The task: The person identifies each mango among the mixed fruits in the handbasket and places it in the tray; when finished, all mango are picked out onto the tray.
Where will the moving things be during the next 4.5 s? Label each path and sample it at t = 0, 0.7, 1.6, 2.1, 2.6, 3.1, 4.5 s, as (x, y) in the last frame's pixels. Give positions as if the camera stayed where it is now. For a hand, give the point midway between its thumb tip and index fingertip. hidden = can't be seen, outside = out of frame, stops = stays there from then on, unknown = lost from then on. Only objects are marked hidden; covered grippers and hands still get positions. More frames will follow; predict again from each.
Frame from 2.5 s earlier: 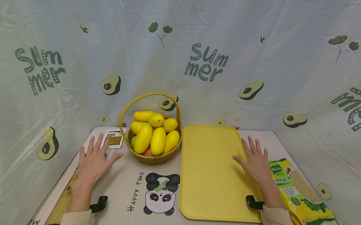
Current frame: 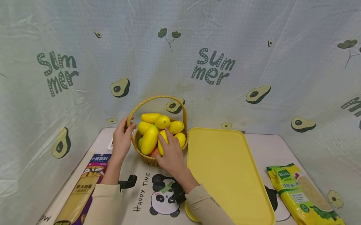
yellow mango: (163, 142) (171, 144) (202, 140) (202, 145) (201, 142) (198, 137) (196, 134)
right hand: (156, 143) (165, 147) (196, 140) (198, 144) (199, 140) (197, 135) (199, 135)

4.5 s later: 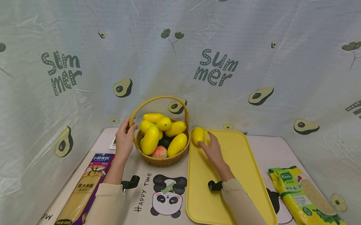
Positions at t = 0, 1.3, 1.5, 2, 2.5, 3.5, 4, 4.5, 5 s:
yellow mango: (177, 145) (177, 145) (177, 145) (175, 145) (180, 145) (192, 144) (204, 136) (213, 136) (213, 140)
right hand: (201, 136) (177, 138) (176, 138) (170, 139) (176, 141) (191, 144) (203, 136) (212, 135) (212, 139)

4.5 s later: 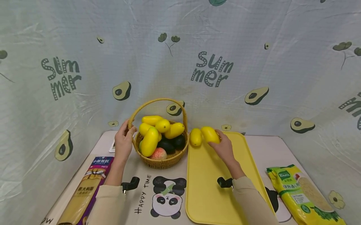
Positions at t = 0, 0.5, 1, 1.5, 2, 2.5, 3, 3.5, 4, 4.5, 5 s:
right hand: (210, 136) (211, 139) (210, 137) (208, 135) (208, 136) (209, 136) (198, 134) (184, 134) (175, 131) (173, 132) (168, 135)

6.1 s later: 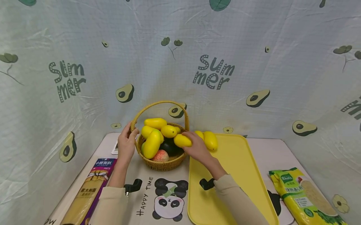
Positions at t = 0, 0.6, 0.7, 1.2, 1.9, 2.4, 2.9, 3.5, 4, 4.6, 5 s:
yellow mango: (183, 141) (194, 139) (196, 139) (207, 136) (222, 136) (223, 142) stops
right hand: (180, 140) (191, 139) (193, 138) (204, 136) (220, 136) (221, 141) (223, 141) (222, 140) (219, 137) (196, 140) (180, 146)

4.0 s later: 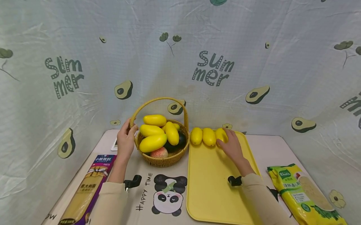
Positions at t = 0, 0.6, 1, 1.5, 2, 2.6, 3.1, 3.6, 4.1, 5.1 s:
yellow mango: (153, 142) (153, 142) (153, 142) (153, 142) (153, 142) (150, 143) (149, 145) (152, 145) (156, 147) (185, 140)
right hand: (218, 134) (195, 137) (179, 143) (167, 141) (158, 140) (151, 143) (149, 145) (151, 145) (154, 146) (184, 141)

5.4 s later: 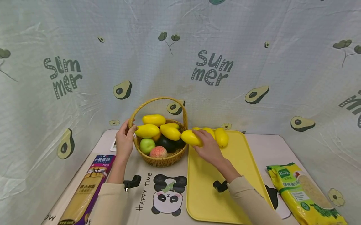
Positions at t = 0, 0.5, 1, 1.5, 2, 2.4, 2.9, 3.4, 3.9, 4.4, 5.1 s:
yellow mango: (192, 138) (207, 137) (220, 136) (232, 135) (235, 140) stops
right hand: (191, 138) (205, 137) (218, 136) (231, 135) (234, 139) (236, 140) (233, 138) (232, 137) (215, 136) (195, 136) (173, 136)

